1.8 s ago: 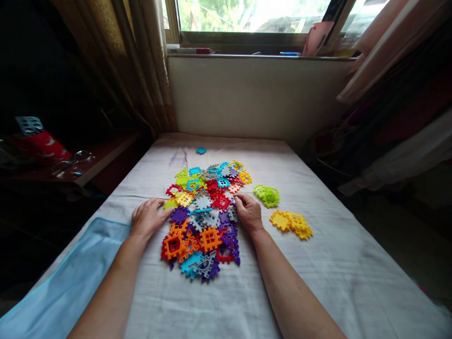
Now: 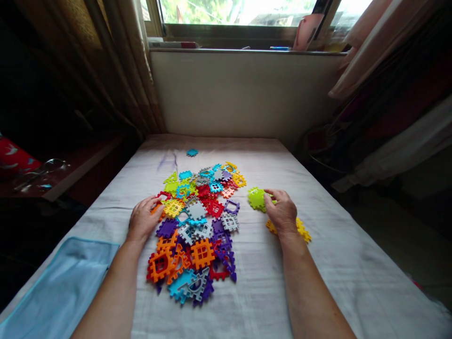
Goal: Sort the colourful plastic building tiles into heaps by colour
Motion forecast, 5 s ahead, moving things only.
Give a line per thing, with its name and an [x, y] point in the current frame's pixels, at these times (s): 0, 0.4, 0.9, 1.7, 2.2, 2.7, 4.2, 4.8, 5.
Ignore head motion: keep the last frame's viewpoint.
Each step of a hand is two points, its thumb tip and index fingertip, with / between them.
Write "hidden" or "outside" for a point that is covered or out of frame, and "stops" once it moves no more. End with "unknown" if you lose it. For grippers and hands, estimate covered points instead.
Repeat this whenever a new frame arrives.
lime green openwork tile: hidden hidden hidden [210, 202] [267, 193] [263, 196] hidden hidden hidden
left hand: [160, 206]/[161, 202] [158, 204]/[157, 204] [163, 207]/[165, 204] [200, 205]/[200, 200] [165, 195]/[163, 187] [152, 201]/[150, 197] [172, 215]/[173, 207] [152, 212]/[156, 209] [152, 212]/[156, 208]
right hand: [266, 195]/[263, 191] [272, 192]/[267, 190] [261, 193]/[256, 192] [215, 207]/[212, 200] [273, 193]/[274, 194] [274, 193]/[272, 195] [229, 205]/[223, 204] [207, 224]/[205, 213] [208, 225]/[206, 215]

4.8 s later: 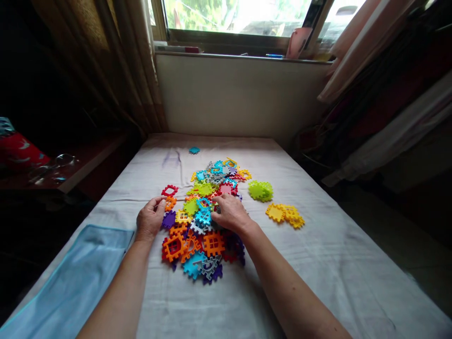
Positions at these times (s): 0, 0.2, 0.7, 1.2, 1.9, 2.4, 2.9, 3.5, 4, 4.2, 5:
lime green frame tile: hidden hidden [243, 184] [278, 189] [280, 193] stops
solid lime green tile: [191, 206] [191, 206] [191, 206] [191, 206] [191, 206] [189, 205] [187, 205] [271, 174] [265, 187] hidden hidden
solid lime green tile: [205, 189] [205, 189] [205, 189] [205, 189] [205, 189] [205, 189] [205, 189] [205, 189] [205, 189] [205, 189] [226, 178]
right hand: [214, 212]/[211, 202] [215, 212]/[212, 204] [243, 177]/[243, 176] [283, 188]/[282, 183] [250, 181]/[245, 179] [188, 212]/[190, 201] [189, 201]/[187, 198] [277, 175]/[274, 172] [273, 181]/[268, 176] [241, 183]/[235, 181] [232, 178]/[228, 177]

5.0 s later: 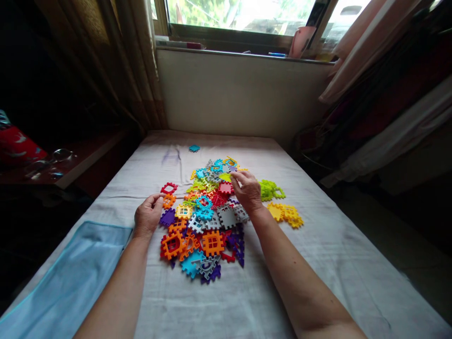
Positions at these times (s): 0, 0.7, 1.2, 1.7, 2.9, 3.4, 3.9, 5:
solid lime green tile: [226, 177] [273, 183] stops
lime green openwork tile: hidden [199, 187] [199, 187] [199, 187] [268, 182] hidden hidden hidden
right hand: [232, 177]/[228, 176] [284, 185]/[281, 181] [280, 183]/[274, 179] [204, 195]/[202, 194] [266, 186]/[269, 180] [247, 177]/[248, 170] [227, 165]/[230, 164] [197, 186]/[195, 187]

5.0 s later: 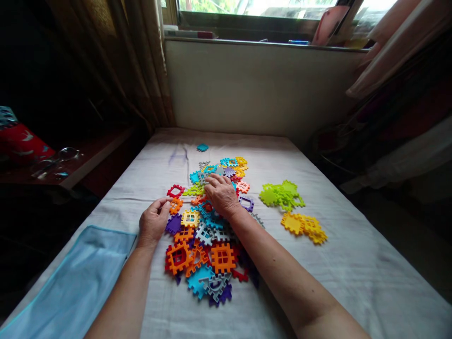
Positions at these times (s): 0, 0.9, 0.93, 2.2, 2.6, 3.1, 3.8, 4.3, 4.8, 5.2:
lime green openwork tile: hidden hidden hidden [228, 191] [239, 194] [235, 190] [277, 191] hidden hidden hidden
lime green lattice tile: hidden hidden hidden [210, 183] [210, 183] [210, 183] [210, 183] [210, 183] [212, 180] [273, 186]
right hand: [205, 190]/[203, 191] [288, 176]/[283, 176] [286, 175]/[280, 174] [229, 189]/[229, 193] [244, 192]/[236, 190] [239, 191]/[238, 191] [278, 176]/[279, 173] [217, 189]/[214, 187] [213, 184]/[215, 178] [273, 188]/[276, 182]

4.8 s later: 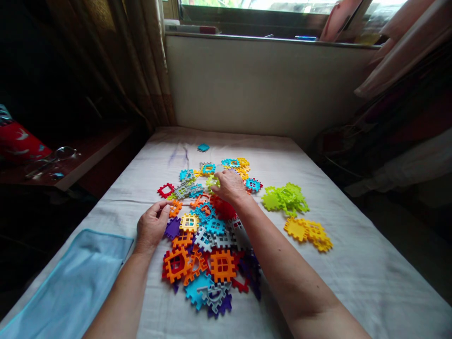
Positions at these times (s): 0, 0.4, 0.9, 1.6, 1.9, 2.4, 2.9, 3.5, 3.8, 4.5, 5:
lime green lattice tile: [213, 182] [277, 189] hidden hidden hidden hidden hidden hidden hidden hidden hidden
lime green openwork tile: hidden hidden hidden [181, 190] [181, 190] [198, 192] [246, 209] [296, 192] [296, 193] hidden hidden
lime green openwork tile: hidden hidden hidden hidden hidden hidden [195, 183] [195, 183] [191, 181] [189, 182] [227, 190]
grey lattice tile: [182, 191] [182, 191] [182, 190] [171, 191] [166, 192] [158, 193] stops
left hand: [168, 207]/[171, 204] [167, 207]/[169, 203] [187, 195]/[182, 183] [172, 196]/[173, 186] [178, 197]/[178, 189] [202, 199]/[201, 187] [242, 215]/[245, 194] [186, 188]/[188, 184] [184, 185]/[183, 181] [181, 183]/[180, 182] [223, 191]/[213, 187]
right hand: [213, 186]/[216, 179] [277, 192]/[280, 185] [257, 212]/[251, 215] [259, 211]/[252, 213] [259, 211]/[252, 214] [257, 210]/[252, 207] [255, 212]/[249, 212] [301, 194]/[295, 194] [307, 195]/[298, 192] [287, 195]/[277, 192] [259, 202]/[253, 197]

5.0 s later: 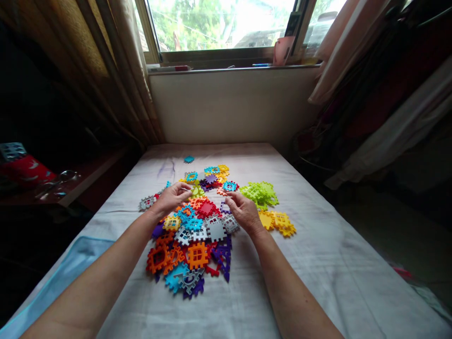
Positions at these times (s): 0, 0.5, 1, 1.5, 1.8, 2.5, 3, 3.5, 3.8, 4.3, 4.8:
lime green openwork tile: [197, 191] [256, 187] [259, 188] hidden hidden hidden hidden hidden hidden hidden hidden
solid lime green tile: [198, 192] [198, 191] [197, 191] [230, 200] [262, 188] hidden hidden hidden hidden hidden hidden
heap of lime green tiles: [258, 195] [258, 195] [258, 195] [258, 195] [258, 195] [257, 190] [256, 187] [256, 186] [256, 186] [257, 183] [257, 168]
left hand: [195, 193]/[190, 191] [198, 195]/[198, 189] [195, 193]/[191, 190] [228, 199]/[224, 197] [233, 194]/[235, 188] [216, 196]/[217, 190] [162, 197]/[161, 190] unknown
right hand: [226, 199]/[224, 197] [255, 190]/[256, 188] [264, 189]/[264, 187] [231, 197]/[230, 189] [262, 190]/[263, 183] [240, 204]/[251, 184] [241, 191]/[255, 178] [241, 186]/[255, 176] [242, 185]/[256, 175] [244, 181]/[257, 173] [247, 169]/[258, 162]

